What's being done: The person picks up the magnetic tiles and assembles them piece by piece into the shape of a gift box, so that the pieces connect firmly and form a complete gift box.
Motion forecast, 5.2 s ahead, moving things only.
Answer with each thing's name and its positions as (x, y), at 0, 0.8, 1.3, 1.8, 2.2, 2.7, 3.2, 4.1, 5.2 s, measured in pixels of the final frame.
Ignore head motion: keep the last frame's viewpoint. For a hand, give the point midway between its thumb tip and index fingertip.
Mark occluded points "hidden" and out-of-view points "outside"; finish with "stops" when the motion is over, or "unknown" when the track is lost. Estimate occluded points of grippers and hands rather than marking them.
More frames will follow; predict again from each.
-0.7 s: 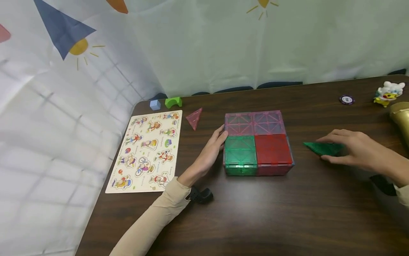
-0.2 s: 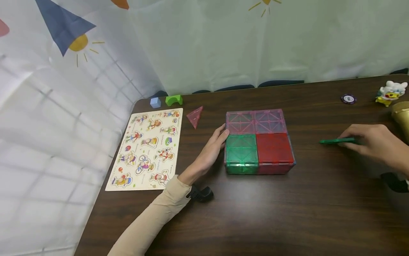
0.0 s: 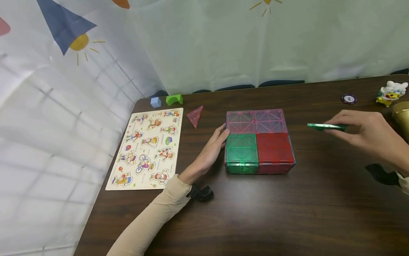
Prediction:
green triangular magnetic tile: (327, 127) (271, 128) (274, 129) (273, 129) (273, 129) (273, 129) (274, 129) (274, 129) (278, 128)
pink triangular magnetic tile: (195, 116) (195, 116) (195, 116) (198, 112) (204, 119) (206, 121) (231, 126) (234, 129) (234, 129)
right hand: (324, 133) (270, 134) (273, 135) (276, 135) (277, 134) (279, 133) (280, 133) (276, 132) unknown

